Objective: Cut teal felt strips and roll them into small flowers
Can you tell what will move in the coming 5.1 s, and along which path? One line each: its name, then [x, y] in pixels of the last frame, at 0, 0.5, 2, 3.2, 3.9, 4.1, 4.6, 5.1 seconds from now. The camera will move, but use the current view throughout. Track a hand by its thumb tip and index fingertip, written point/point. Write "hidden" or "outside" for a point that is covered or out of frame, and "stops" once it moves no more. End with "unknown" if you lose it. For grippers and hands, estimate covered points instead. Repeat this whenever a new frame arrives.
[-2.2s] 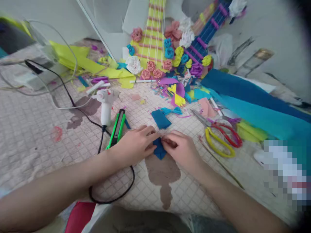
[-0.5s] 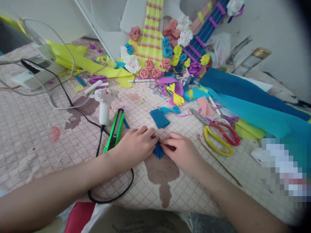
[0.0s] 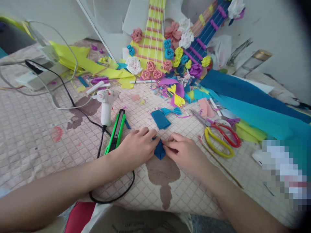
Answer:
left hand: [155, 148]/[157, 142] [157, 142]/[160, 132] [162, 144]/[152, 151] [163, 146]/[155, 152] [162, 148]/[158, 152] [161, 147]/[158, 151] [161, 146]/[156, 151] [161, 145]/[154, 151]
right hand: [165, 146]/[164, 151] [167, 140]/[165, 145] [165, 144]/[165, 148] [165, 147]/[164, 150] [164, 146]/[164, 149] [163, 146]/[162, 148] [163, 149]/[163, 151] [163, 148]/[162, 149]

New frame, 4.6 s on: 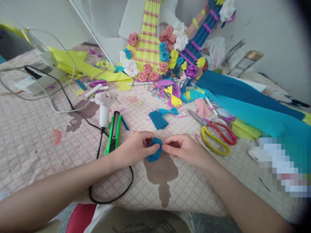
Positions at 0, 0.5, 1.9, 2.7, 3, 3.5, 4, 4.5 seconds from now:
left hand: [159, 146]/[154, 151] [159, 145]/[152, 151] [159, 144]/[152, 150] [155, 141]/[155, 144] [151, 141]/[152, 143] [152, 141]/[151, 144] [151, 144]/[154, 145] [151, 145]/[151, 148]
right hand: [161, 148]/[161, 151] [160, 147]/[160, 148] [162, 143]/[162, 149] [161, 146]/[160, 150] [163, 143]/[159, 143] [158, 143]/[156, 144] [157, 143]/[153, 142] [158, 143]/[152, 143]

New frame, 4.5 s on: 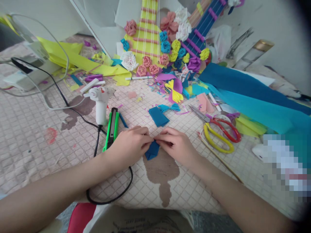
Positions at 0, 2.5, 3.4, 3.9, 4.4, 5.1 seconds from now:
left hand: [151, 143]/[151, 146] [143, 140]/[154, 141] [146, 146]/[145, 148] [149, 144]/[150, 146] stops
right hand: [158, 141]/[152, 141] [158, 144]/[155, 143] [161, 137]/[153, 133] [159, 141]/[154, 140] [159, 143]/[153, 142] [159, 146]/[155, 148]

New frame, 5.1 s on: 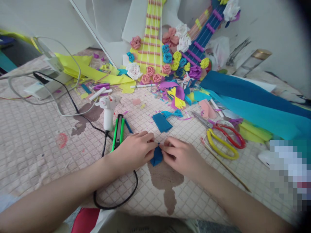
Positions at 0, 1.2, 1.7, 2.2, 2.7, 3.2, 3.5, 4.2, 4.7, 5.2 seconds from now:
folded teal felt piece: [157, 155] [157, 155] [154, 151] [154, 151] [154, 151] [154, 151] [154, 152] [154, 150] [148, 145] [160, 132]
left hand: [154, 149]/[157, 149] [155, 148]/[156, 149] [152, 142]/[151, 141] [151, 142]/[151, 139] [149, 142]/[148, 137] [149, 143]/[148, 137] [149, 144]/[148, 137] [148, 131]/[146, 134] [151, 133]/[151, 132] [155, 133]/[150, 143]
right hand: [162, 151]/[159, 153] [160, 142]/[162, 142] [161, 140]/[157, 139] [158, 143]/[153, 140] [156, 137]/[149, 138] [157, 113]/[155, 116] [165, 83]/[166, 81] [155, 142]/[150, 142] [158, 142]/[156, 140] [172, 132]/[170, 127]

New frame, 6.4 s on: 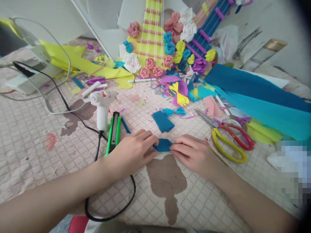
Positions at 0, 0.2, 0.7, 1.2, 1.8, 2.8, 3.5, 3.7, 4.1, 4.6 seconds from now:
left hand: [156, 150]/[156, 148] [157, 150]/[155, 150] [157, 150]/[155, 150] [158, 150]/[156, 151] [157, 147]/[155, 150] [155, 146]/[154, 146] [154, 146]/[154, 147] [155, 146]/[154, 147] [154, 146]/[154, 148] [153, 146]/[158, 139]
right hand: [173, 149]/[170, 153] [172, 150]/[169, 153] [171, 151]/[171, 154] [172, 149]/[173, 154] [172, 148]/[174, 153] [172, 146]/[176, 151] [168, 157]/[160, 151] [170, 156]/[162, 151] [176, 155]/[172, 158] [181, 148]/[173, 149]

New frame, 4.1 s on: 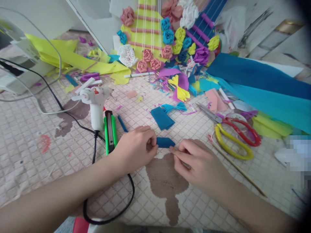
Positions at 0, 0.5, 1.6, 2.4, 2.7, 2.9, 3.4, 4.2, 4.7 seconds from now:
folded teal felt piece: [165, 142] [162, 143] [164, 132] [162, 132] [162, 132] [163, 133] [162, 135] [165, 158] [163, 158]
left hand: [153, 144]/[152, 147] [152, 145]/[157, 137] [163, 136]/[159, 144] [159, 133]/[156, 143] [160, 133]/[156, 144] [160, 134]/[156, 145] [160, 135]/[156, 144] [164, 153]/[155, 161] [163, 154]/[154, 162]
right hand: [176, 154]/[172, 156] [181, 146]/[173, 148] [166, 124]/[168, 127] [159, 143]/[168, 151] [159, 144]/[166, 151] [159, 144]/[166, 153] [157, 146]/[161, 153] [168, 141]/[165, 144] [166, 142]/[165, 148]

